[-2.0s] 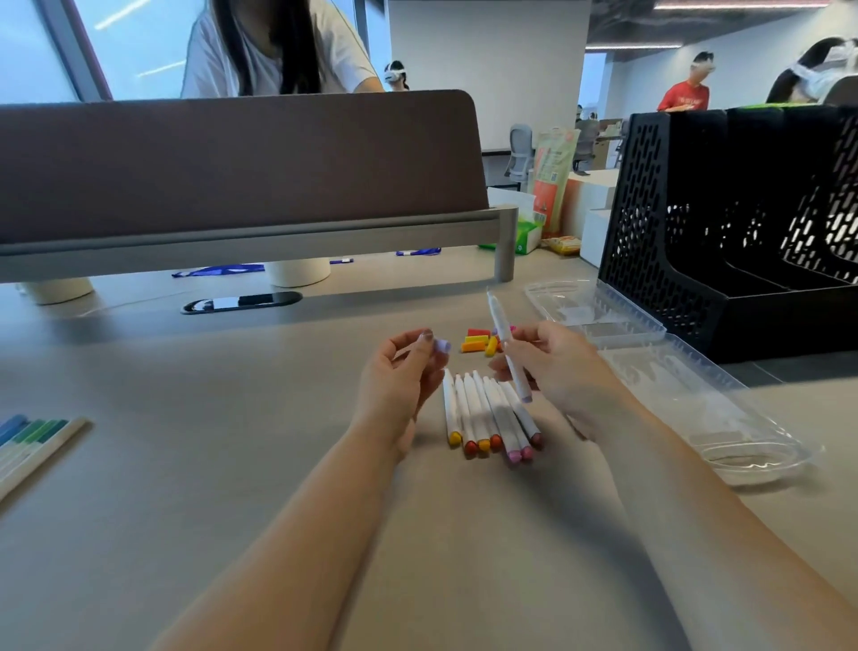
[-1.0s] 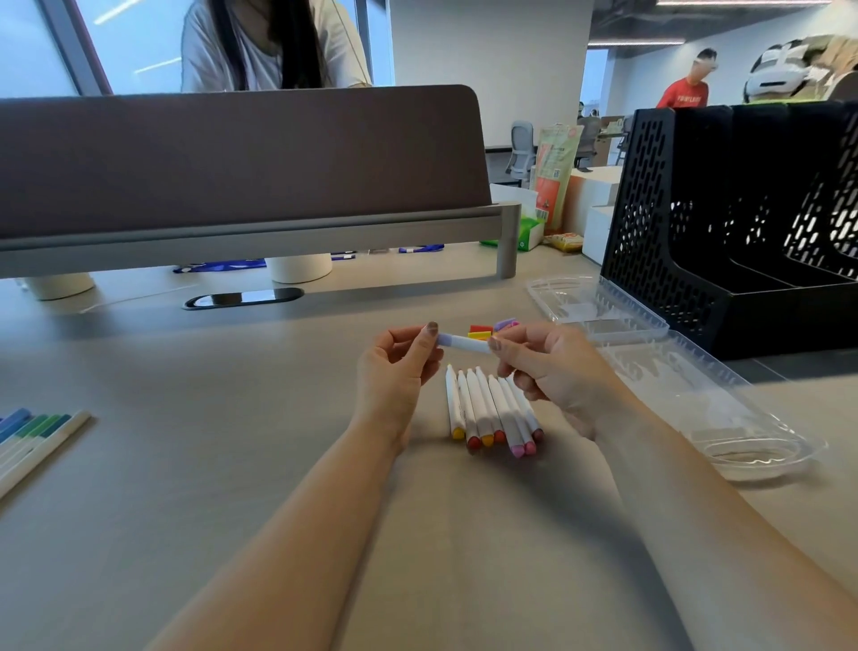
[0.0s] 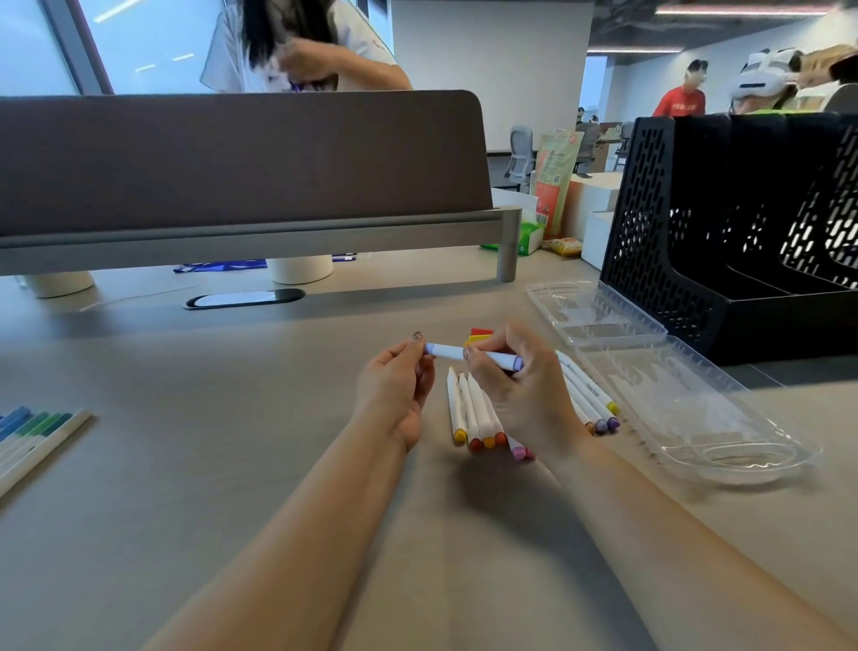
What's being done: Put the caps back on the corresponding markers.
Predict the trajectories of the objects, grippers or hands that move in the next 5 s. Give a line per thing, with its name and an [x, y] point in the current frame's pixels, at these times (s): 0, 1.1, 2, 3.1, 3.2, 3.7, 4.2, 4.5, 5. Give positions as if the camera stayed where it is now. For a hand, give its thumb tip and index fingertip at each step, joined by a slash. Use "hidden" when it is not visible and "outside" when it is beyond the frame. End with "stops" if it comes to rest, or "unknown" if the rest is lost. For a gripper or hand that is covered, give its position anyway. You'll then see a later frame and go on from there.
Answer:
white marker with lavender end: [473, 356] [403, 429] [403, 387] stops
lavender cap: [432, 349] [399, 378] [389, 373] stops
white marker with tan end: [581, 413] [581, 413] [569, 367] [604, 339] [602, 341] [588, 338] [544, 306] [531, 323] [516, 333]
tan cap: hidden [534, 344] [534, 344] hidden hidden hidden [483, 325] [471, 320] [479, 326]
left hand: [419, 341]/[428, 340] [395, 374]/[395, 381] [472, 333]/[473, 319] [543, 341]/[542, 336] [539, 339]/[541, 335] [495, 332]/[500, 319] [466, 325]/[475, 317] [452, 317]/[466, 309] [461, 322]/[472, 307]
right hand: [465, 350]/[476, 362] [561, 346]/[550, 347] [529, 358]/[552, 378] [575, 338]/[586, 368] [574, 338]/[585, 370] [565, 328]/[560, 351] [550, 319]/[546, 317] [541, 330]/[538, 329] [523, 336]/[521, 339]

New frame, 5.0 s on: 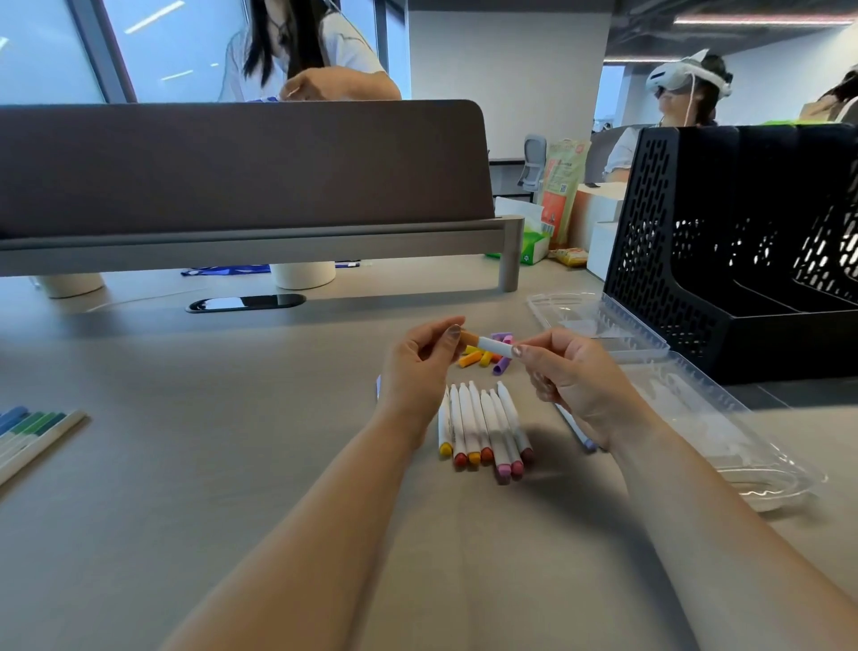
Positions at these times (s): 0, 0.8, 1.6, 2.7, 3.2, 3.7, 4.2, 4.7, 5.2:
white marker with tan end: [499, 348] [412, 389] [401, 427] hidden hidden [396, 441] stops
tan cap: [468, 338] [383, 355] hidden hidden [401, 371] hidden hidden hidden hidden
white marker with dusty rose end: [515, 421] [515, 421] [515, 421] [542, 358] [541, 347] [514, 347] [509, 353] [500, 362] [479, 359]
dusty rose cap: hidden hidden hidden hidden hidden [442, 332] [461, 351] [440, 336] [452, 341]
left hand: [451, 333]/[463, 317] [392, 350]/[383, 346] [397, 366]/[394, 354] [495, 330]/[490, 331] [500, 327]/[485, 332] [446, 335]/[449, 318] [458, 339]/[464, 339] [429, 330]/[436, 330] [438, 327]/[444, 325]
right hand: [513, 349]/[511, 352] [498, 337]/[484, 349] [500, 402]/[503, 389] [530, 349]/[543, 368] [534, 343]/[540, 357] [517, 339]/[503, 339] [504, 344]/[492, 339] [496, 364]/[490, 369] [490, 360]/[485, 370]

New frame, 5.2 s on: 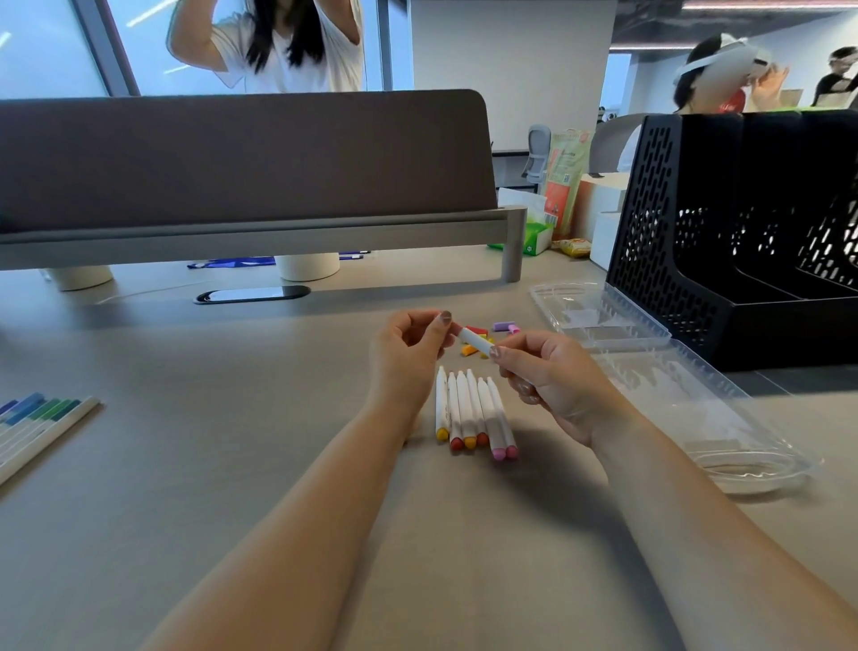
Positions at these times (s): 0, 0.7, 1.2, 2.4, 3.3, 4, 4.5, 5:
white marker with dusty rose end: [481, 345] [423, 374] [417, 416] stops
dusty rose cap: [454, 329] [402, 330] hidden hidden hidden hidden hidden hidden
white marker with coral pink end: [501, 419] [501, 419] [501, 419] [517, 420] [533, 348] [552, 341] [546, 343] [534, 348]
light pink cap: [513, 329] [513, 329] [513, 329] [513, 329] [513, 329] [495, 317] [481, 308] [474, 330]
left hand: [441, 314]/[446, 313] [417, 332]/[403, 316] [413, 359]/[410, 352] [407, 348]/[414, 343] [461, 322]/[463, 318] [515, 332]/[517, 322] [492, 315]/[491, 303] [463, 334]/[470, 327]
right hand: [492, 347]/[487, 357] [495, 325]/[485, 339] [507, 327]/[499, 344] [501, 398]/[506, 399] [534, 335]/[535, 337] [555, 327]/[551, 340] [535, 323]/[536, 328] [524, 329]/[508, 331]

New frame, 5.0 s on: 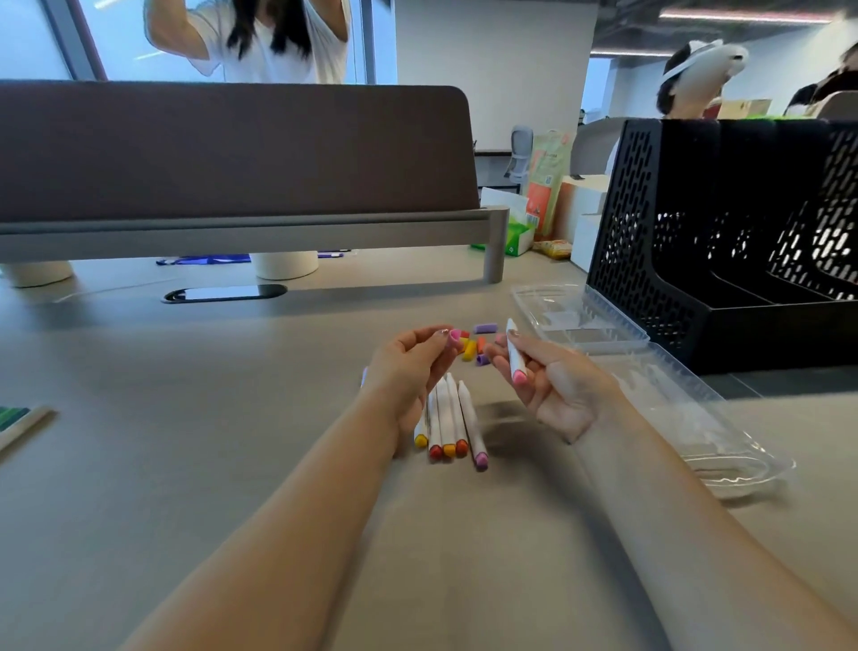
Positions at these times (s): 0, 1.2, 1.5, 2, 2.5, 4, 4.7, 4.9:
white marker with coral pink end: [515, 353] [471, 344] [470, 345] [436, 354] [399, 415] hidden [396, 427] [396, 427]
light pink cap: [454, 334] [435, 325] [447, 330] [405, 309] [398, 364] stops
white marker with light pink end: [472, 425] [472, 425] [472, 425] [472, 425] [472, 425] [564, 346] [507, 346] [490, 351]
coral pink cap: [506, 342] [506, 342] [506, 342] [506, 342] [506, 342] [506, 342] [447, 341] [437, 341]
left hand: [443, 338]/[450, 330] [421, 327]/[423, 316] [431, 325]/[436, 316] [421, 317]/[406, 299] [401, 365]/[392, 342] [498, 342]/[500, 329] [447, 341]/[446, 335] [422, 336]/[434, 333]
right hand: [505, 334]/[489, 336] [481, 347]/[476, 339] [475, 350]/[471, 346] [450, 339]/[448, 333] [490, 343]/[482, 346] [569, 323]/[551, 335] [500, 333]/[495, 331] [488, 348]/[483, 346]

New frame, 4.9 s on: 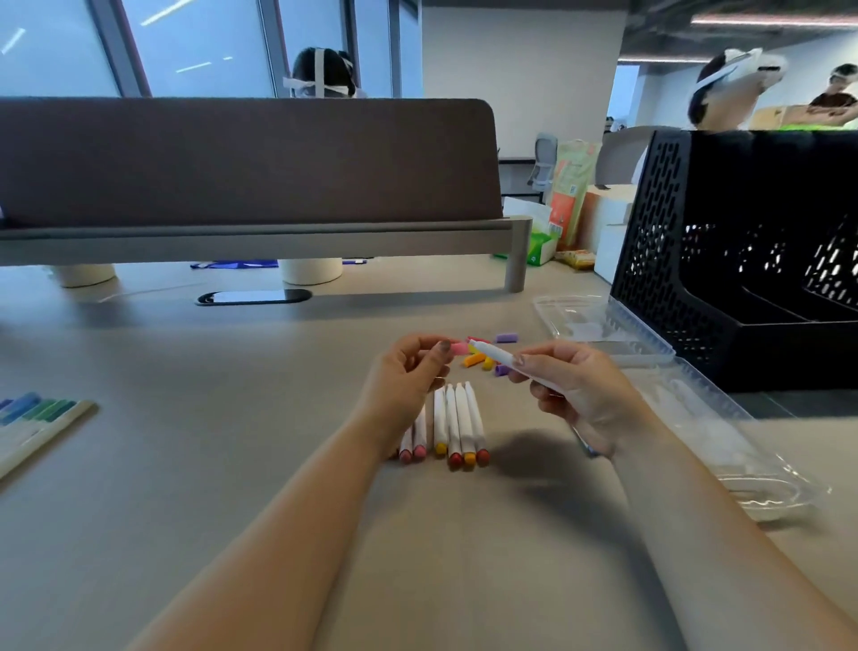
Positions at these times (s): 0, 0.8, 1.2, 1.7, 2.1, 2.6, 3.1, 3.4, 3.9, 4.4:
white marker with light pink end: [511, 361] [489, 368] [464, 364] [407, 383] [423, 408] [423, 423] stops
coral pink cap: [459, 349] [460, 356] [443, 347] [386, 333] [417, 352] [414, 379] stops
white marker with red-orange end: [476, 423] [476, 423] [476, 423] [476, 423] [476, 423] [476, 423] [482, 423] [476, 402] [531, 346] [546, 344]
left hand: [444, 344]/[455, 341] [443, 343]/[454, 332] [435, 333]/[437, 336] [394, 337]/[398, 327] [425, 351]/[431, 352] [431, 369]/[426, 343] [426, 366]/[425, 346] [426, 356]/[428, 343] [461, 342]/[465, 334] [508, 357]/[509, 357]
right hand: [509, 358]/[504, 356] [499, 370]/[496, 369] [479, 363]/[472, 366] [489, 333]/[477, 335] [507, 337]/[493, 351] [480, 374]/[477, 376] [476, 406]/[478, 400] [471, 409]/[488, 426] [530, 342]/[524, 340] [549, 342]/[539, 344]

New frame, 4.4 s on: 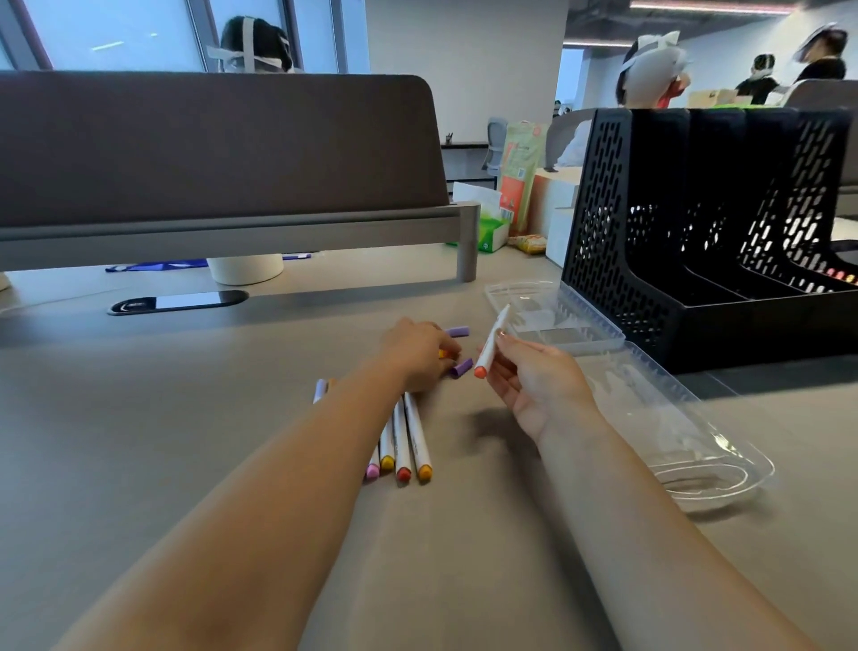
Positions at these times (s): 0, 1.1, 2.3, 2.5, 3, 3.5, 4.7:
white marker with red-orange end: [492, 342] [416, 354] [403, 361] [401, 364] [358, 357] [322, 390] [337, 436]
red-orange cap: hidden [356, 342] [370, 351] [368, 349] [329, 333] [292, 343] [339, 391]
left hand: [459, 353]/[460, 352] [335, 352]/[348, 333] [348, 344]/[356, 335] [353, 337]/[362, 333] [327, 332]/[334, 315] [295, 343]/[297, 339] [332, 392]/[334, 377]
right hand: [497, 337]/[488, 341] [443, 360]/[437, 350] [427, 362]/[421, 367] [423, 361]/[416, 372] [392, 366]/[383, 368] [411, 354]/[403, 365] [423, 354]/[413, 370]

